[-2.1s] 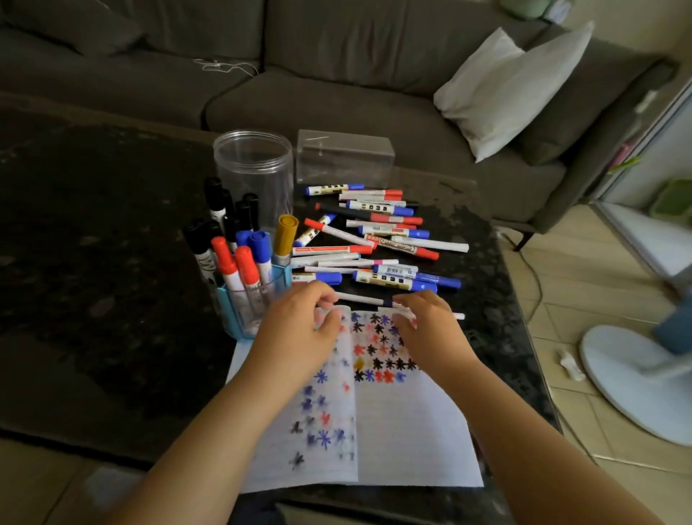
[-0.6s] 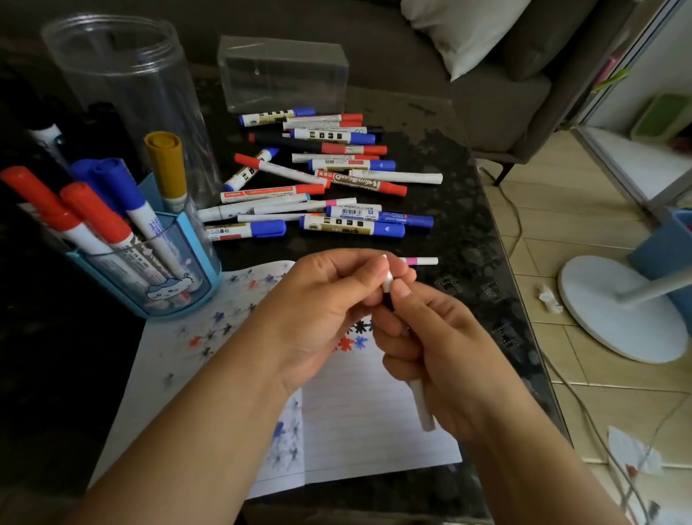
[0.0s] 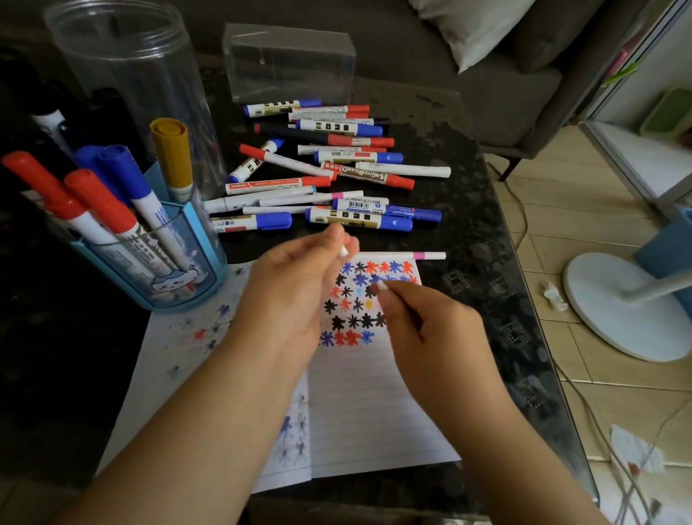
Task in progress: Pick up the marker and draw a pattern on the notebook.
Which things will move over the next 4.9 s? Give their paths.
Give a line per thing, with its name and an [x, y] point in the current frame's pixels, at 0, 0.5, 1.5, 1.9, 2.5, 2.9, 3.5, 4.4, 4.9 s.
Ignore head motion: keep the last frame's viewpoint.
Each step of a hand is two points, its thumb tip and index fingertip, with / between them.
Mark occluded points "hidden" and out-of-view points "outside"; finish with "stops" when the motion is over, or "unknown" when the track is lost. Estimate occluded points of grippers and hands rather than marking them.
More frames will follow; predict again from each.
thin white marker with blue band: [398, 305] [440, 362] [449, 349] [451, 348] [470, 338] [519, 299] [508, 299] [244, 259] [120, 162]
left hand: [352, 230]/[356, 237] [361, 289]/[358, 288] [358, 314]/[362, 311] [357, 312]/[363, 312] [367, 305]/[371, 302] [390, 285]/[399, 275] [418, 299]/[430, 319] [173, 289]/[169, 277] [92, 286]/[91, 237]
right hand: [381, 284]/[372, 300] [423, 314]/[393, 295] [394, 325]/[421, 350] [390, 323]/[417, 349] [408, 304]/[425, 332] [462, 261]/[474, 297] [447, 267]/[470, 308] [228, 252]/[235, 245] [94, 113]/[129, 144]

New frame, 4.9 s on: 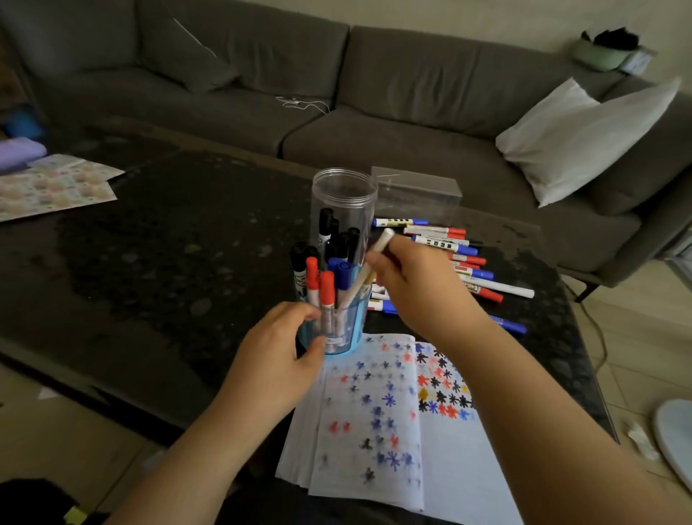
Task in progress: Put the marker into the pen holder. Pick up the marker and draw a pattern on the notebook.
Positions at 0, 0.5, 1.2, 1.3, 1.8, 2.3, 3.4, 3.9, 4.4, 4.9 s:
thin white marker with blue band: [363, 274] [330, 306] stops
thin white marker with purple-pink band: [488, 355] [488, 355] [488, 355] [480, 352] [552, 356] [509, 404] [552, 422] [553, 424] [548, 427] [543, 428]
left hand: [321, 334]/[326, 306] [327, 334]/[336, 312] [450, 343]/[455, 337] [459, 344]/[463, 335] [461, 343]/[470, 339] [491, 354]/[511, 359] [473, 384]/[474, 377] [464, 403]/[467, 400] stops
right hand: [365, 253]/[368, 265] [327, 297]/[343, 303] [513, 358]/[508, 333] [508, 360]/[500, 340] [537, 337]/[532, 337] [497, 366]/[482, 381] [523, 398]/[499, 383] [495, 401]/[507, 424] [498, 405]/[525, 433] [494, 403]/[521, 432]

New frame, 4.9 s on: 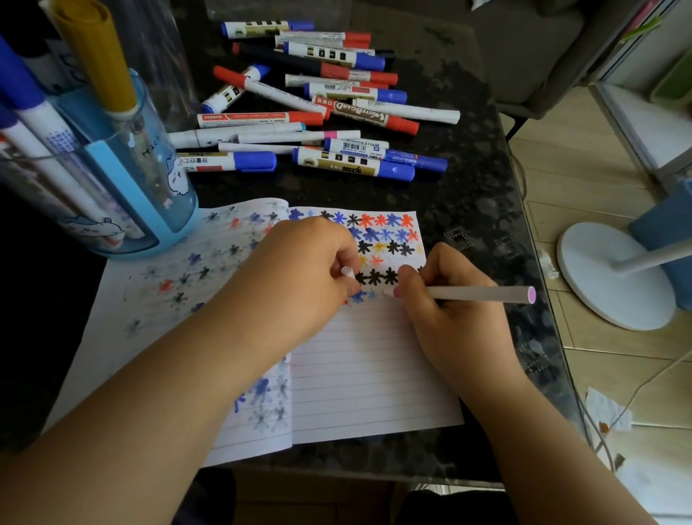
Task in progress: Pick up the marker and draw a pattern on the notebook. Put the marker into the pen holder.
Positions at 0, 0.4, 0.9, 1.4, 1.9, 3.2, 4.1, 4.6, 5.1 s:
thin white marker with purple-pink band: [463, 293] [591, 216] [574, 237] [558, 239] hidden hidden hidden hidden hidden
slim blue marker with white label: [386, 155] [386, 155] [386, 155] [386, 155] [386, 155] [386, 155] [386, 155] [398, 181] [392, 185]
left hand: [360, 279]/[364, 274] [393, 240]/[392, 227] [408, 255]/[419, 248] [418, 262]/[428, 285] [277, 178]/[285, 215] outside [331, 166]/[327, 147] [302, 155]/[305, 147] [297, 152]/[302, 150]
right hand: [401, 270]/[434, 301] [482, 206]/[476, 249] [459, 224]/[472, 255] [448, 222]/[471, 263] [424, 218]/[415, 150] outside [364, 137]/[358, 104] [328, 152]/[326, 137] [317, 178]/[323, 177]

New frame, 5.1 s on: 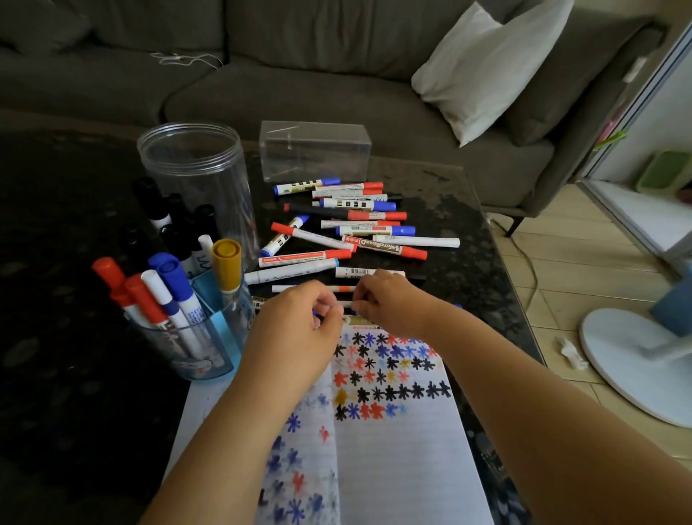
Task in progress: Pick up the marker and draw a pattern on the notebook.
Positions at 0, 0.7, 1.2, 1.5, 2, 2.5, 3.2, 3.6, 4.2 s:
thin white marker with pink band: hidden [393, 266] [451, 414] [450, 417] [439, 393] [501, 409] [489, 414] stops
left hand: [339, 298]/[341, 294] [343, 291]/[352, 288] [424, 335]/[452, 344] [438, 344]/[459, 358] [387, 316]/[402, 318] [401, 374]/[401, 379] [393, 376]/[397, 383] stops
right hand: [349, 304]/[353, 300] [389, 267]/[389, 262] [435, 371]/[401, 383] [437, 360]/[424, 398] [423, 381]/[420, 418] [462, 403]/[435, 384] [424, 391]/[451, 415] [429, 393]/[457, 418] [426, 394]/[457, 422]

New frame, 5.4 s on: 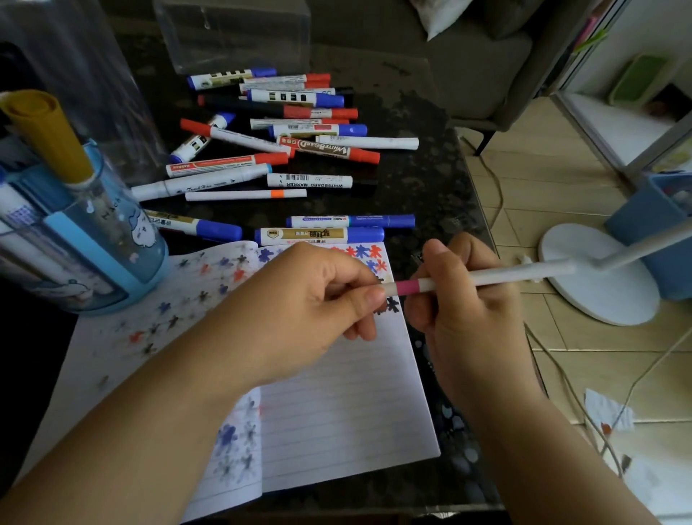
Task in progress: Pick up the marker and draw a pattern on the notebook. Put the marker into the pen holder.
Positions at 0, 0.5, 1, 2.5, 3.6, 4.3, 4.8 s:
thin white marker with pink band: [476, 278] [466, 244] hidden hidden hidden hidden hidden
thin white marker with orange band: [247, 195] [247, 195] [247, 195] [247, 195] [392, 337] [375, 277] [373, 280]
left hand: [388, 292]/[393, 316] [353, 239]/[349, 215] unknown
right hand: [414, 241]/[441, 291] [422, 214]/[399, 248] unknown

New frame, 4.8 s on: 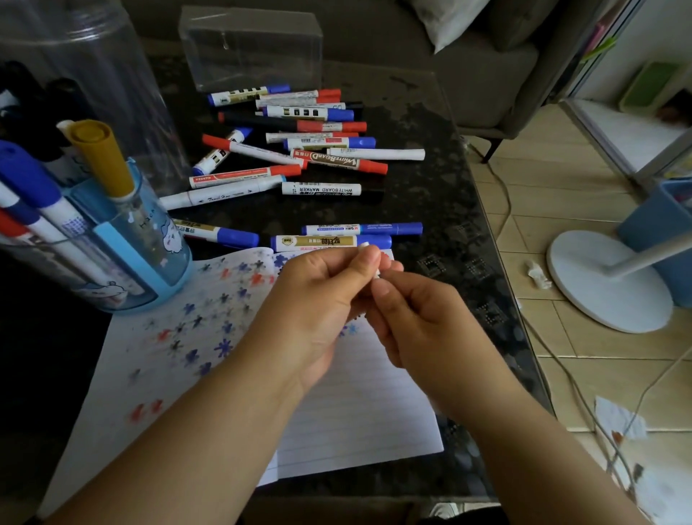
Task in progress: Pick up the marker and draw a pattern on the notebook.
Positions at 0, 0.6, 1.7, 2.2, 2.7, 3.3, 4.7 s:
thin white marker with orange band: [381, 284] [457, 274] [445, 330] [444, 331] [448, 329] [482, 291] [376, 267]
left hand: [380, 253]/[398, 267] [357, 285]/[349, 280] [349, 302]/[354, 304] [348, 303]/[353, 304] [349, 305]/[353, 305] [352, 267]/[366, 259] [329, 237]/[322, 260]
right hand: [370, 279]/[371, 324] [422, 312]/[392, 296] [376, 313]/[407, 335] [376, 311]/[404, 333] [383, 309]/[411, 332] [420, 264]/[446, 286] [360, 268]/[358, 238]

